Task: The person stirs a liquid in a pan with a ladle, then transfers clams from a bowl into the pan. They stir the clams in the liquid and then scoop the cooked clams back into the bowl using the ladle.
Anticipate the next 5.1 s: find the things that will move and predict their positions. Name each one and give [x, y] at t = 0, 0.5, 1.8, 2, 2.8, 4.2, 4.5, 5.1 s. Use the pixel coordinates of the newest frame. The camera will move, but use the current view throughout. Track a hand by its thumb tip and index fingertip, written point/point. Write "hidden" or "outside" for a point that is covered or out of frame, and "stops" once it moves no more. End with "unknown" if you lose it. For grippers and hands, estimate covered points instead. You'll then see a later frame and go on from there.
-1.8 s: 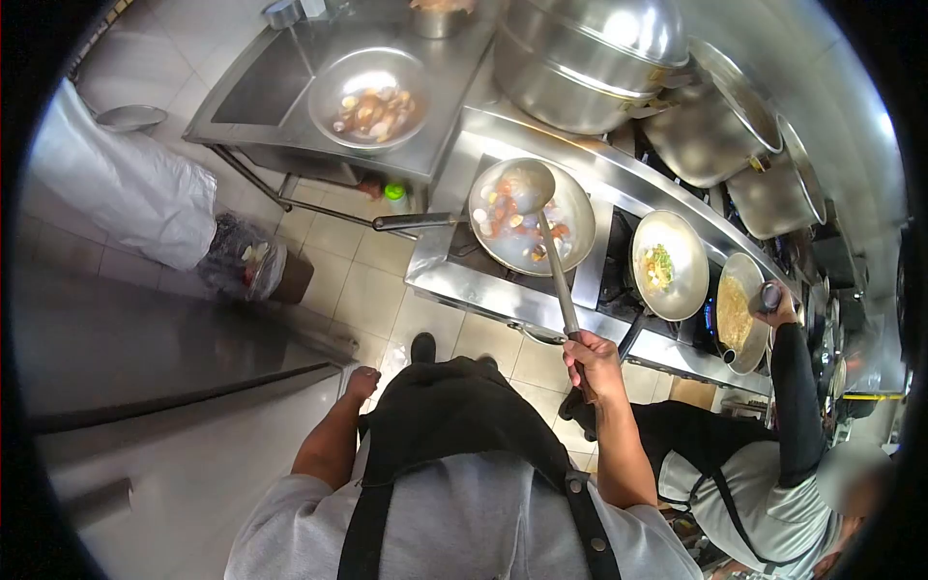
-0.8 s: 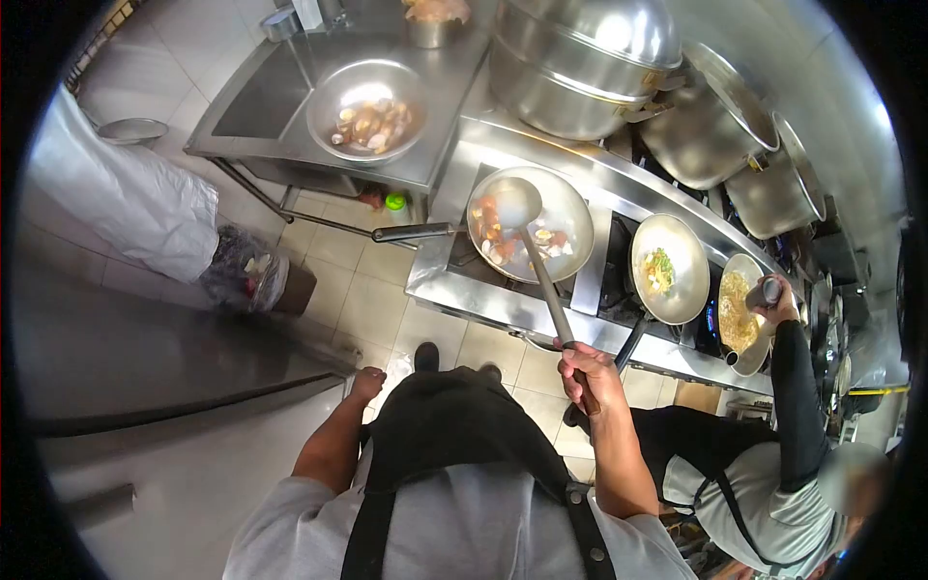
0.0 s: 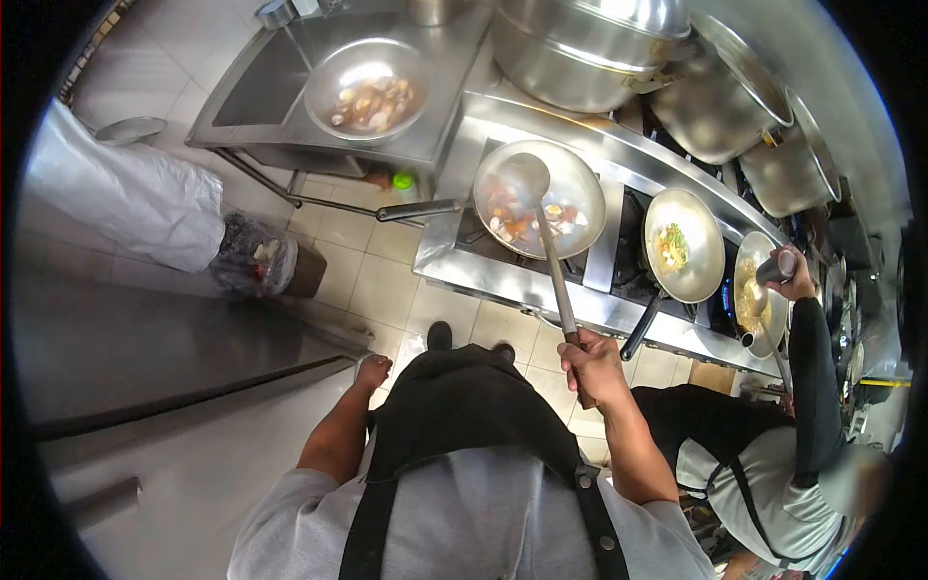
long-handled metal ladle: [550, 244] [549, 259] [545, 270] [547, 271] [553, 253] [396, 107] [431, 112] [598, 235]
bunch of clams: [522, 220] [516, 219] [514, 219] [516, 217] [513, 198] [539, 216] stops
left hand: [389, 364]/[387, 366] [391, 356]/[390, 365] [398, 357]/[396, 359] [397, 352]/[396, 355] [396, 361]/[394, 362] [383, 381]/[383, 377] [383, 382]/[382, 377] [394, 344]/[393, 343]
right hand: [561, 344]/[564, 350] [573, 357]/[569, 356] [564, 398]/[563, 390] [568, 395]/[566, 386] [573, 347]/[569, 345] [440, 201]/[450, 197] [484, 239]/[490, 213] [601, 359]/[612, 339]

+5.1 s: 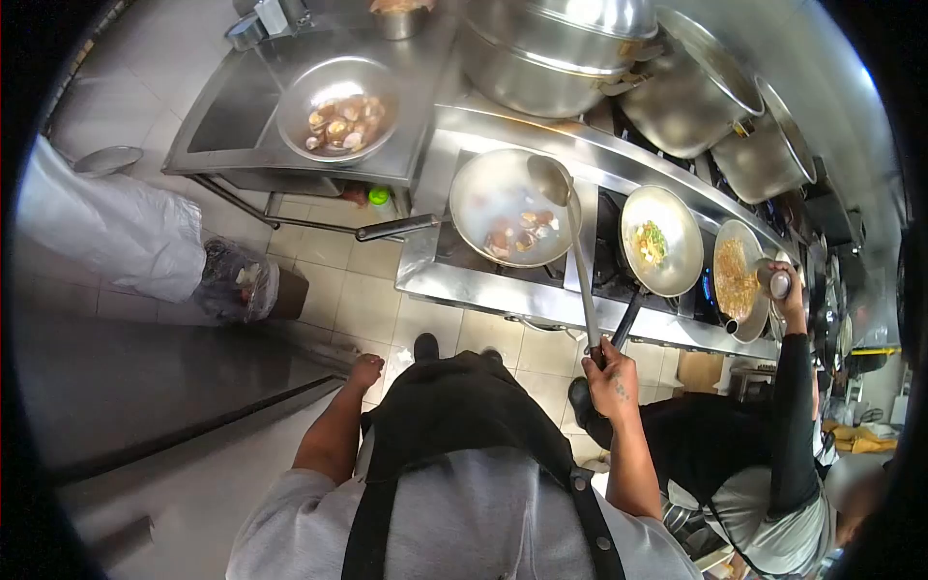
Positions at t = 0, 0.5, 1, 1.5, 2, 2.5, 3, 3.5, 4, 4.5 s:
long-handled metal ladle: [576, 241] [573, 273] [553, 274] [534, 263] [533, 256] [547, 252] [548, 257] [531, 246] [515, 268] [521, 268]
bunch of clams: [518, 232] [519, 235] [510, 233] [493, 220] [489, 215] [504, 202] [500, 200] [481, 199] [471, 220] [474, 218]
left hand: [382, 360]/[381, 359] [378, 365]/[379, 373] [385, 369]/[383, 373] [383, 376]/[382, 379] [382, 375]/[382, 380] [379, 386]/[379, 383] [381, 381]/[382, 382] [384, 373]/[384, 373] [380, 377]/[379, 374] [386, 366]/[384, 366]
right hand: [587, 361]/[596, 340] [613, 391]/[614, 369] [599, 387]/[601, 382] [577, 380]/[579, 381] [574, 372]/[573, 371] [579, 362]/[578, 363] [589, 358]/[578, 346] [575, 358]/[574, 357] [557, 400]/[556, 392] [579, 382]/[568, 370]

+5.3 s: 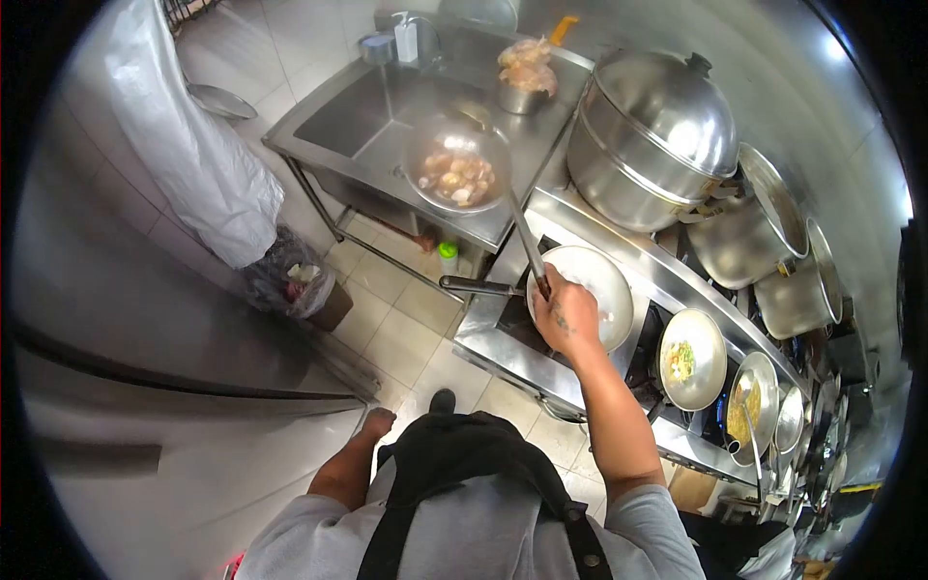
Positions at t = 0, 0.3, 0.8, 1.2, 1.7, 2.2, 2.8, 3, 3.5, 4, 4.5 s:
long-handled metal ladle: [503, 183] [578, 260] [592, 325] [585, 341] [585, 353] [586, 357] [578, 362] [578, 364] [583, 362] [598, 360] [603, 287]
bunch of clams: [554, 298] [556, 297] [556, 297] [556, 306] [560, 317] [562, 317] [560, 322] [560, 323] [561, 321] [561, 309] [556, 229]
left hand: [390, 422]/[392, 419] [394, 421]/[394, 416] [408, 394]/[404, 397] [404, 411]/[404, 410] [414, 400]/[412, 405] [408, 407]/[406, 413] [412, 407]/[409, 411] [414, 407]/[412, 408] [413, 408]/[410, 410] stops
right hand: [540, 294]/[546, 281] [587, 393]/[593, 371] [591, 429]/[600, 417] [581, 443]/[583, 445] [584, 456]/[587, 460] [591, 466]/[588, 455] [579, 482]/[584, 467] [580, 486]/[586, 466] [587, 482]/[585, 468] [624, 452]/[611, 442] [641, 388]/[625, 377]

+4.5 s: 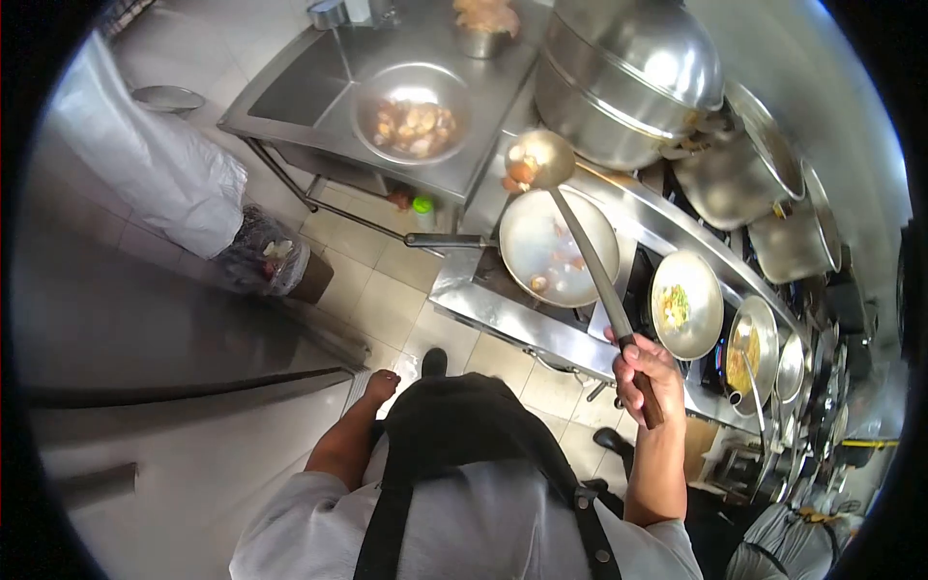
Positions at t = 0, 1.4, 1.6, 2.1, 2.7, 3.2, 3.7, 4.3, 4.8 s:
long-handled metal ladle: [576, 231] [609, 296] [607, 310] [583, 307] [566, 308] [571, 296] [581, 295] [561, 302] [567, 315]
bunch of clams: [521, 170] [569, 266] [573, 264] [551, 260] [534, 254] [537, 241] [543, 239] [533, 246] [530, 260]
right hand: [629, 347]/[610, 333] [602, 407]/[617, 387] [597, 409]/[602, 401] [589, 406]/[587, 410] [582, 408]/[578, 408] [577, 400]/[574, 395] [592, 390]/[588, 387] [562, 408]/[563, 400] [581, 422]/[577, 420]

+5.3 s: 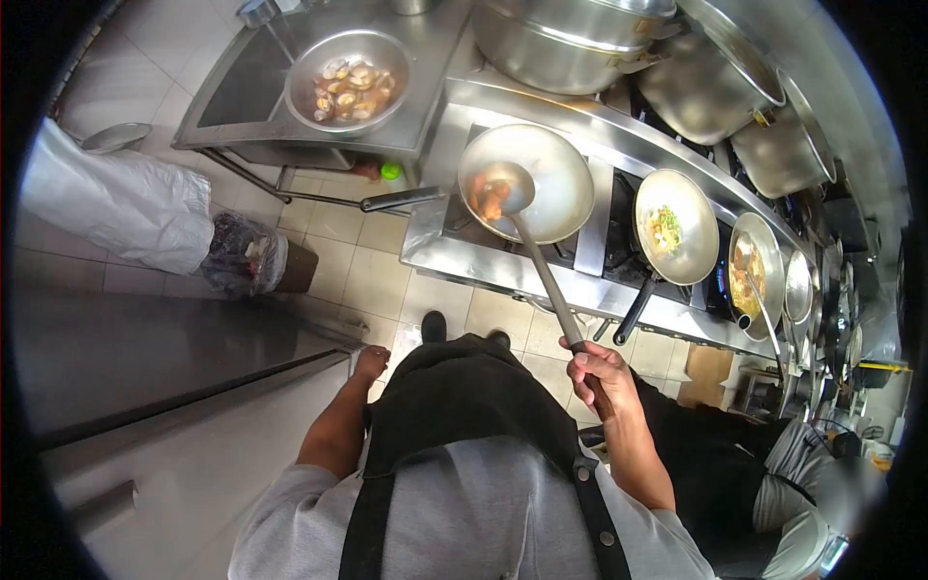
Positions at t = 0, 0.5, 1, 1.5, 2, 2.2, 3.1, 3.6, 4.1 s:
long-handled metal ladle: [535, 252] [526, 247] [525, 249] [545, 253] [552, 205] [492, 135] [542, 157] [574, 212] [550, 217]
bunch of clams: [490, 197] [488, 195] [488, 199] [490, 199] [499, 145] [438, 79] [501, 211] [501, 211] [493, 187]
left hand: [388, 349]/[389, 350] [390, 350]/[390, 351] [393, 348]/[392, 349] [390, 350]/[389, 352] [393, 347]/[392, 349] [386, 355]/[386, 353] [383, 368]/[379, 363] [386, 330]/[385, 338] [379, 346]/[376, 352]
right hand: [576, 353]/[564, 341] [548, 373]/[551, 377] [551, 385]/[553, 366] [592, 346]/[576, 337] [608, 317]/[591, 303] [567, 255]/[549, 241] [572, 317]/[582, 287] [587, 323]/[595, 308] [570, 321]/[569, 322]

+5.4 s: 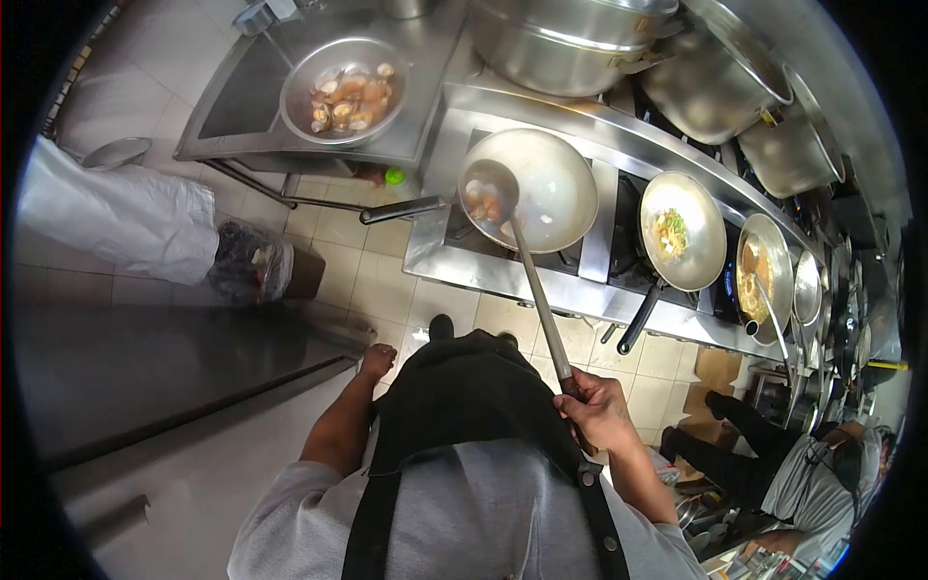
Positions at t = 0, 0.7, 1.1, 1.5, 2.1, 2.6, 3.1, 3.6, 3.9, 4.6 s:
long-handled metal ladle: [526, 257] [527, 267] [536, 259] [424, 144] [354, 80] [570, 212] [576, 252] [546, 262] [538, 258] [534, 268]
bunch of clams: [484, 203] [484, 207] [485, 195] [380, 87] [457, 165] [506, 221] [506, 221] [494, 216] [488, 210] [489, 207]
left hand: [395, 349]/[394, 351] [395, 356]/[394, 352] [395, 356]/[394, 353] [390, 363]/[391, 361] [379, 392]/[376, 386] [385, 362]/[383, 356] [391, 356]/[390, 354] [389, 364]/[388, 365] stops
right hand: [558, 395]/[553, 379] [562, 409]/[558, 387] [586, 397]/[576, 376] [504, 277]/[494, 260] [445, 214]/[450, 175] [587, 357]/[588, 344] [586, 366]/[591, 362] [577, 373]/[570, 360] [571, 380]/[564, 365] [562, 394]/[559, 377]

